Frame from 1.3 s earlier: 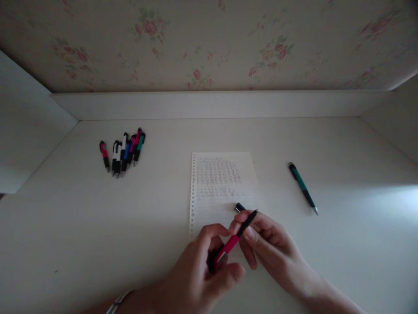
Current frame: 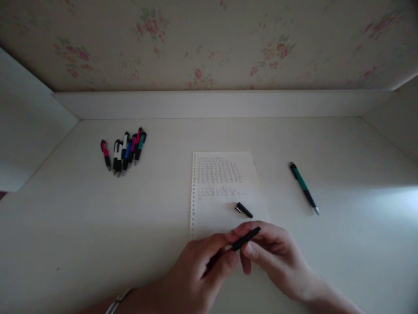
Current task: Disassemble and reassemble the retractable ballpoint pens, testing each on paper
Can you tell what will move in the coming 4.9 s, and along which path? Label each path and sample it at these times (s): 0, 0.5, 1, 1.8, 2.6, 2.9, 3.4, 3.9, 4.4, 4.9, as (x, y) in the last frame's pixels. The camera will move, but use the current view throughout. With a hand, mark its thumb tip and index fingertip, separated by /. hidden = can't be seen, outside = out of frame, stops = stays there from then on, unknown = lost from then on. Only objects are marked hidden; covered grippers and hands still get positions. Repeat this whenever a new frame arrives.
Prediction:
pink pen barrel with black clip: (216, 259) (212, 257) (211, 252) (213, 258) (206, 251) (205, 250) (211, 250) (210, 239) (220, 241) (223, 248)
black tapered inner pen tube: (246, 238) (286, 202) (250, 203) (249, 206) stops
thin ink refill: hidden (240, 234) (235, 230) (240, 241) (232, 226) (232, 225) (235, 236) (233, 210) (235, 217) (235, 217)
left hand: (238, 252)/(247, 256) (231, 244)/(236, 257) (229, 241)/(232, 257) (232, 249)/(233, 260) (225, 235)/(227, 248) (225, 236)/(227, 248) (229, 240)/(232, 250) (222, 233)/(225, 234) (229, 243)/(225, 236) (228, 267)/(226, 246)
right hand: (243, 243)/(232, 240) (281, 204)/(278, 192) (253, 208)/(248, 206) (248, 235)/(245, 234) (244, 219)/(238, 219) (246, 219)/(240, 219) (252, 229)/(240, 227) (251, 222)/(241, 217) (243, 230)/(234, 220) (239, 228)/(234, 239)

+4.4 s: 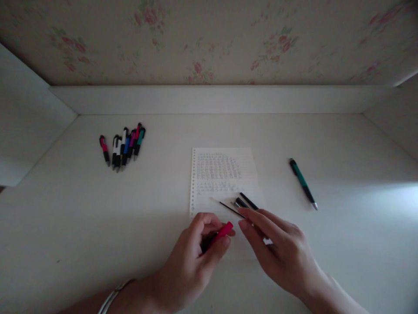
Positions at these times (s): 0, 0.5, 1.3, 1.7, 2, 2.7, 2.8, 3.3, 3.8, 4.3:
pink pen barrel with black clip: (219, 235) (222, 241) (218, 219) (216, 221) (218, 227) stops
left hand: (228, 236)/(224, 230) (227, 259)/(225, 239) (221, 241)/(230, 224) (226, 244)/(230, 227) (235, 262)/(230, 259) (237, 280)/(225, 290) (237, 280)/(226, 290) (236, 281)/(226, 291) (238, 283)/(226, 294) (224, 243)/(216, 259)
right hand: (242, 224)/(233, 214) (238, 222)/(233, 233) (239, 222)/(233, 221) (238, 222)/(233, 219) (259, 204)/(260, 216) (263, 187)/(264, 203) (263, 187)/(263, 201) (259, 189)/(259, 204) (256, 197)/(257, 208) (249, 217)/(242, 220)

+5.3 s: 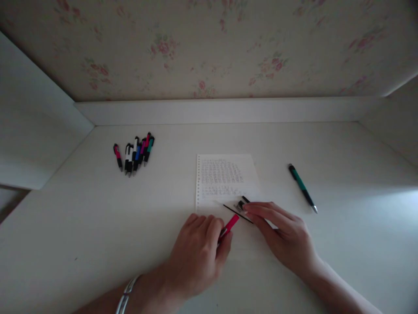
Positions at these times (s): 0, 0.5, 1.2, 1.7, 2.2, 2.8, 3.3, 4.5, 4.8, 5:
pink pen barrel with black clip: (227, 228) (231, 228) (235, 231) (233, 229) (228, 233) (225, 244) (226, 231) (228, 226) stops
thin ink refill: (237, 214) (237, 214) (237, 214) (237, 214) (234, 211) (244, 213) (252, 212) (261, 217) (254, 221) (251, 220)
left hand: (227, 232)/(225, 237) (231, 236)/(229, 235) (232, 238)/(230, 238) (232, 236)/(230, 234) (231, 240)/(229, 235) (225, 244)/(231, 237) (227, 237)/(228, 232) (225, 233)/(224, 230) (228, 234)/(226, 232) (230, 236)/(228, 231)
right hand: (252, 214)/(245, 213) (251, 224)/(251, 228) (251, 228)/(249, 234) (256, 226)/(252, 230) (245, 217)/(240, 213) (260, 217)/(248, 212) (263, 213)/(262, 211) (277, 222)/(276, 220) (266, 226)/(259, 228) (265, 227)/(254, 229)

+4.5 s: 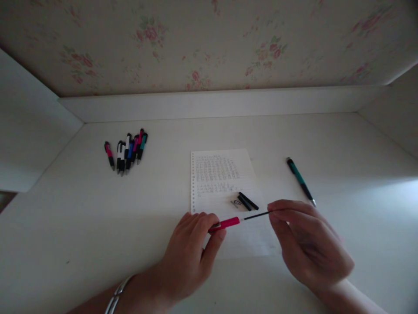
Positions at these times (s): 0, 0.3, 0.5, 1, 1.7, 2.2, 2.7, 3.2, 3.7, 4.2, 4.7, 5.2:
pink pen barrel with black clip: (225, 224) (226, 226) (227, 227) (232, 235) (232, 234) (226, 236) hidden hidden hidden hidden hidden hidden
thin ink refill: (259, 215) (250, 219) (248, 218) (260, 218) (255, 222) (248, 232) (247, 243) (235, 231) (235, 230) stops
small metal spring: (234, 204) (234, 204) (234, 204) (234, 204) (234, 204) (234, 204) (234, 204) (234, 204) (232, 203) (256, 210) (249, 214) (240, 222)
left hand: (221, 231)/(221, 228) (225, 233)/(223, 230) (226, 234)/(225, 229) (233, 243)/(230, 238) (232, 241)/(229, 239) (227, 241)/(232, 238) (230, 247)/(231, 250) (223, 241)/(230, 242) (223, 241)/(230, 240) (225, 239)/(229, 242) (224, 239)/(229, 244) (223, 239)/(226, 247)
right hand: (275, 219)/(274, 217) (264, 223)/(256, 226) (262, 224)/(250, 227) (259, 220)/(280, 214) (248, 224)/(246, 225) (240, 233)/(239, 239) (236, 253)/(230, 241) (239, 206)/(233, 198) (236, 204)/(230, 205) (261, 210)/(258, 206) (257, 215)/(255, 211) (240, 225)/(246, 198)

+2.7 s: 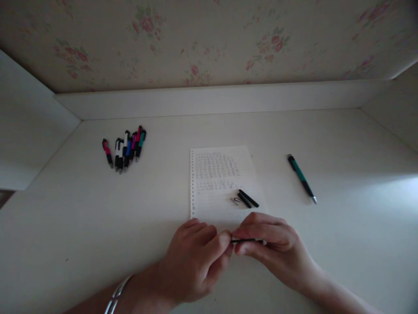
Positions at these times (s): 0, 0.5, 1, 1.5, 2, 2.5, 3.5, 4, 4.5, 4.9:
black tapered inner pen tube: (249, 198) (249, 198) (249, 198) (249, 198) (249, 198) (249, 198) (246, 195) (258, 192) (262, 204) (247, 216)
thin ink refill: (247, 241) (235, 229) (235, 228) (234, 226) (234, 225) (233, 226) (233, 224) (233, 224) (233, 223) (229, 229)
small metal spring: (234, 201) (234, 201) (232, 200) (257, 208) (250, 213) (240, 221) (240, 220) (240, 219) (240, 218) hidden
left hand: (229, 245)/(231, 248) (222, 239)/(229, 240) (223, 239)/(229, 238) (224, 236)/(229, 240) (224, 237)/(228, 241) (223, 236)/(226, 245) (223, 237)/(229, 237) (222, 236)/(228, 236) (224, 235)/(228, 239) (225, 235)/(228, 240)
right hand: (236, 252)/(229, 239) (239, 203)/(233, 195) (236, 202)/(230, 202) (261, 207)/(258, 204) (258, 212)/(255, 209) (240, 223)/(246, 196) (252, 198)/(244, 192) (256, 196)/(251, 192) (262, 205)/(260, 200) (245, 219)/(243, 214)

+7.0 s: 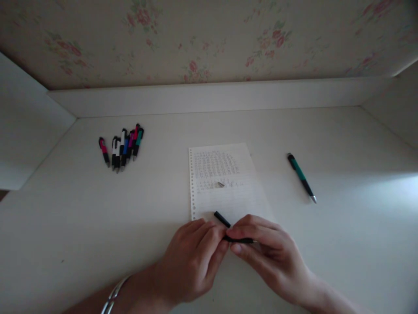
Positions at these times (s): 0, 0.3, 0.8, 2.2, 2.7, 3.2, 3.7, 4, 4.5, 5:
black tapered inner pen tube: (238, 240) (240, 241) (238, 239) (228, 238) (231, 238) (229, 232) (229, 231) (229, 230) (229, 231) hidden
black rubber pen grip: (222, 219) (222, 219) (222, 219) (221, 219) (242, 200) (254, 212) (257, 219) (256, 221) (248, 228) (229, 239)
left hand: (227, 244)/(231, 240) (227, 245)/(231, 243) (226, 244)/(231, 246) (226, 245)/(229, 230) (227, 246)/(227, 242) (221, 240)/(223, 237) (222, 238)/(225, 241) (221, 234)/(225, 237) (222, 237)/(226, 238) (236, 253)/(229, 230)
right hand: (232, 246)/(225, 240) (229, 251)/(229, 242) (232, 252)/(227, 234) (231, 227)/(222, 217) (246, 210)/(239, 200) (259, 209)/(248, 209) (264, 216)/(253, 214) (263, 219)/(252, 216) (246, 227)/(242, 226) (233, 256)/(224, 226)

